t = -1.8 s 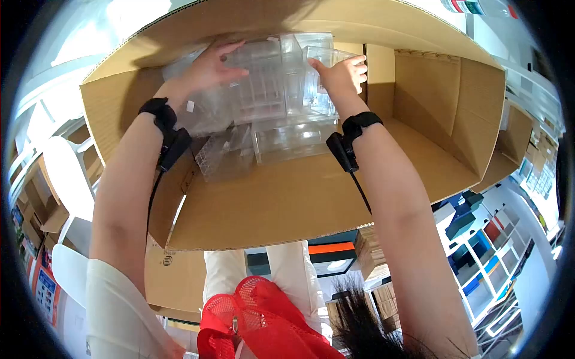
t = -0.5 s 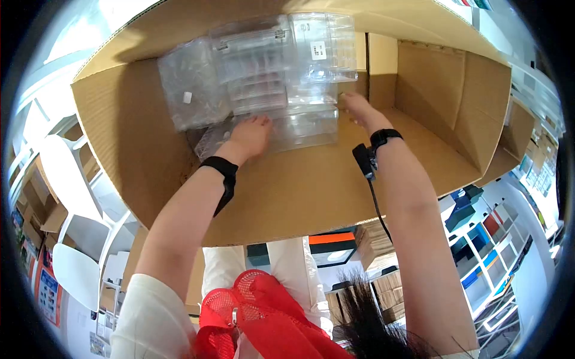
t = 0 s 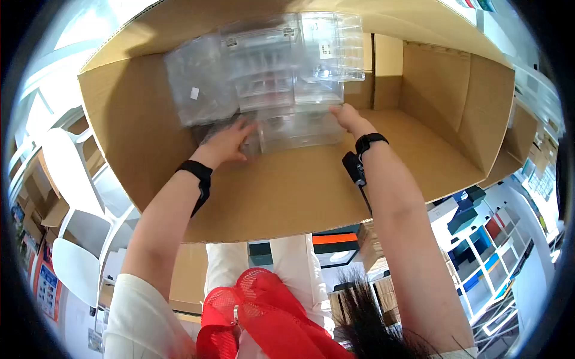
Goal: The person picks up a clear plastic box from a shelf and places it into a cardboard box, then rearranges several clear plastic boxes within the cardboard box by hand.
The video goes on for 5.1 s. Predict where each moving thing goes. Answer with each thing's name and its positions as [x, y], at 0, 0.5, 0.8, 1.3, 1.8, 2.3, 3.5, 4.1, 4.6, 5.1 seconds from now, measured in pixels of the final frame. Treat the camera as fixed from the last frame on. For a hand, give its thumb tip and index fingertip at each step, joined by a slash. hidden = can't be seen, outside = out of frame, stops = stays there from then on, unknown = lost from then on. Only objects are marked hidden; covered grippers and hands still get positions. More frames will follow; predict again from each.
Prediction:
left hand: [245, 156]/[253, 123] [234, 149]/[231, 118] [162, 173]/[158, 143] outside/[114, 354] outside/[124, 358] [127, 358]/[119, 353] [96, 327]/[92, 324] [82, 305]/[80, 301] [52, 285]/[50, 281] unknown
right hand: [327, 108]/[339, 114] [317, 114]/[313, 107] [326, 177]/[331, 162] [414, 229]/[415, 220] [340, 303]/[347, 282] [292, 294]/[300, 280] unknown

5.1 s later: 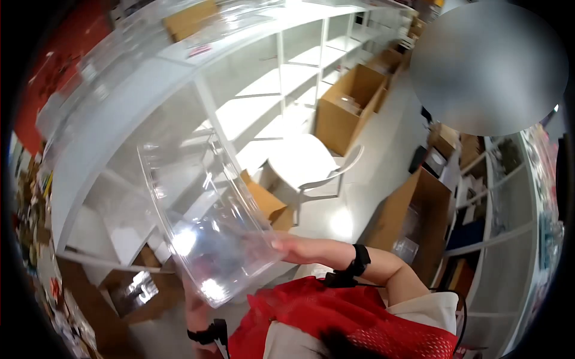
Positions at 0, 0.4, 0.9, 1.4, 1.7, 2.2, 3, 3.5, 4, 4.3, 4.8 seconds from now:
large clear plastic box: [208, 220] [355, 162] [366, 120] [354, 79] [352, 65] [354, 87] [352, 104] [351, 103] [346, 104] stops
left hand: [202, 272]/[205, 261] [339, 174]/[339, 168] [360, 120]/[359, 120] [363, 76]/[348, 80] [362, 70]/[346, 62] [355, 90]/[348, 83] [350, 97]/[343, 94] [347, 97]/[340, 97] [341, 97]/[334, 98] [344, 95]/[336, 97] [343, 101]/[335, 104]
right hand: [270, 244]/[242, 239] [388, 194]/[392, 169] [417, 128]/[414, 131] [428, 91]/[426, 96] [408, 68]/[406, 68] [363, 85]/[362, 86] [367, 105]/[360, 106] [364, 100]/[357, 102] [354, 99]/[356, 106] stops

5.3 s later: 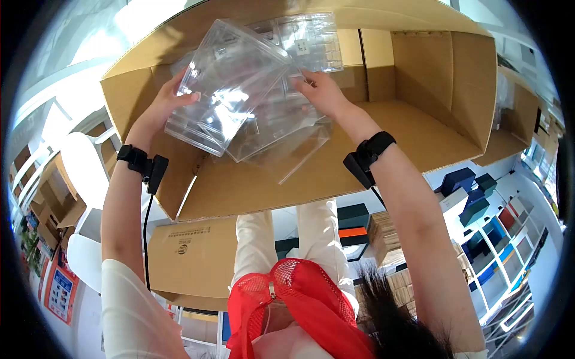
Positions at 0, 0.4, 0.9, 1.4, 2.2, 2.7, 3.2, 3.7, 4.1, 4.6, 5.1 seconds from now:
large clear plastic box: [238, 92] [230, 90] [224, 95] [230, 116] [229, 102] [238, 98] [238, 99] [259, 98] [244, 92] [257, 86] [249, 96]
clear plastic lid with knob: [292, 154] [293, 160] [290, 163] [342, 100] [346, 45] [346, 45] [346, 45] [346, 45] [346, 45] [353, 48] [405, 110]
left hand: [198, 95]/[191, 69] [187, 85]/[188, 67] [172, 94]/[177, 72] [177, 114]/[188, 104] [183, 123]/[192, 113] [188, 124]/[196, 110] [197, 120]/[205, 103] [215, 117]/[230, 101] [217, 103]/[235, 91] [231, 92]/[240, 83] [194, 118]/[225, 98]
right hand: [293, 82]/[297, 73] [296, 83]/[295, 67] [287, 88]/[292, 68] [305, 80]/[295, 64] [279, 89]/[296, 62] [296, 83]/[309, 46] [270, 79]/[290, 56] [304, 68]/[295, 65] [348, 52]/[342, 66] [358, 61]/[355, 60] [438, 136]/[439, 118]

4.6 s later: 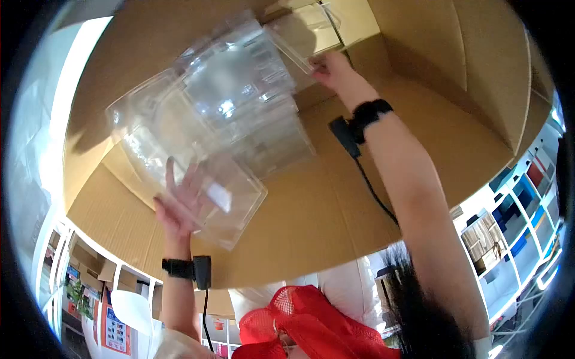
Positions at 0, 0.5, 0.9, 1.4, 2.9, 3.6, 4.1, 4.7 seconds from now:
large clear plastic box: [184, 162] [163, 208] [137, 244] [141, 264] [153, 254] [162, 250] [157, 250] [156, 249]
clear plastic lid with knob: [304, 38] [368, 174] [194, 297] [154, 166] [162, 288] [175, 290] [162, 286] [159, 289]
left hand: [152, 200]/[172, 158] [131, 252]/[152, 205] [127, 279]/[135, 245] [139, 299]/[142, 263] [145, 288]/[147, 249] [151, 283]/[155, 246] [147, 284]/[151, 246] [148, 281]/[149, 244]
right hand: [318, 53]/[314, 51] [436, 193]/[441, 157] [187, 269]/[170, 246] [169, 166]/[163, 159] [199, 303]/[206, 283] [185, 290]/[185, 261] [186, 291]/[182, 269] [196, 297]/[190, 280]

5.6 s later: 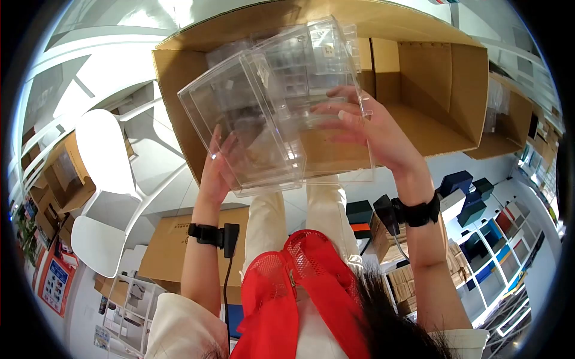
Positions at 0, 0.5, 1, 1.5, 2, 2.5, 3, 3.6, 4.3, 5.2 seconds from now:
large clear plastic box: [243, 124] [250, 124] [243, 128] [249, 125] [244, 121] [255, 126] [246, 121] [236, 86] [212, 107] [249, 126]
clear plastic lid with knob: [319, 103] [319, 102] [324, 108] [322, 92] [323, 105] [318, 102] [321, 102] [296, 82] [293, 81] [316, 99]
left hand: [219, 152]/[220, 128] [211, 154]/[226, 126] [212, 153]/[218, 131] [224, 147]/[224, 126] [211, 143]/[217, 123] [216, 150]/[239, 129] [206, 145]/[221, 124] [225, 94]/[203, 96] [211, 126]/[176, 121] [206, 153]/[232, 123]
right hand: [342, 108]/[330, 95] [346, 110]/[335, 110] [353, 110]/[350, 110] [354, 104]/[354, 99] [343, 126]/[339, 98] [351, 131]/[320, 98] [357, 116]/[345, 100] [319, 94]/[319, 82] [319, 95]/[319, 85] [358, 112]/[348, 94]

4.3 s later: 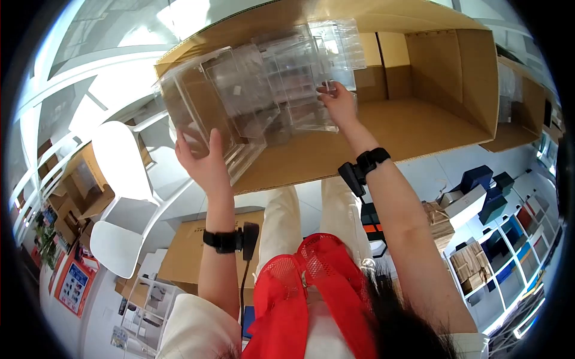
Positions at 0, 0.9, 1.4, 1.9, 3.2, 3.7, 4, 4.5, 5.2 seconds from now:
large clear plastic box: [214, 115] [250, 130] [256, 120] [262, 126] [172, 169] [170, 174] [192, 163] [220, 155] [216, 145]
clear plastic lid with knob: [296, 83] [305, 99] [314, 88] [305, 93] [246, 86] [240, 91] [252, 80] [242, 117] [321, 79]
left hand: [213, 132]/[181, 129] [208, 159]/[234, 129] [214, 158]/[242, 126] [223, 151]/[245, 122] [162, 186]/[181, 145] [156, 194]/[172, 156] [166, 191]/[181, 157] [187, 186]/[205, 146] [193, 183]/[214, 150]
right hand: [324, 95]/[323, 84] [349, 107]/[340, 90] [366, 115]/[369, 91] [360, 107]/[364, 98] [258, 108]/[276, 95] [258, 98]/[272, 87] [290, 106]/[311, 60] [324, 184]/[324, 94] [343, 99]/[345, 96]

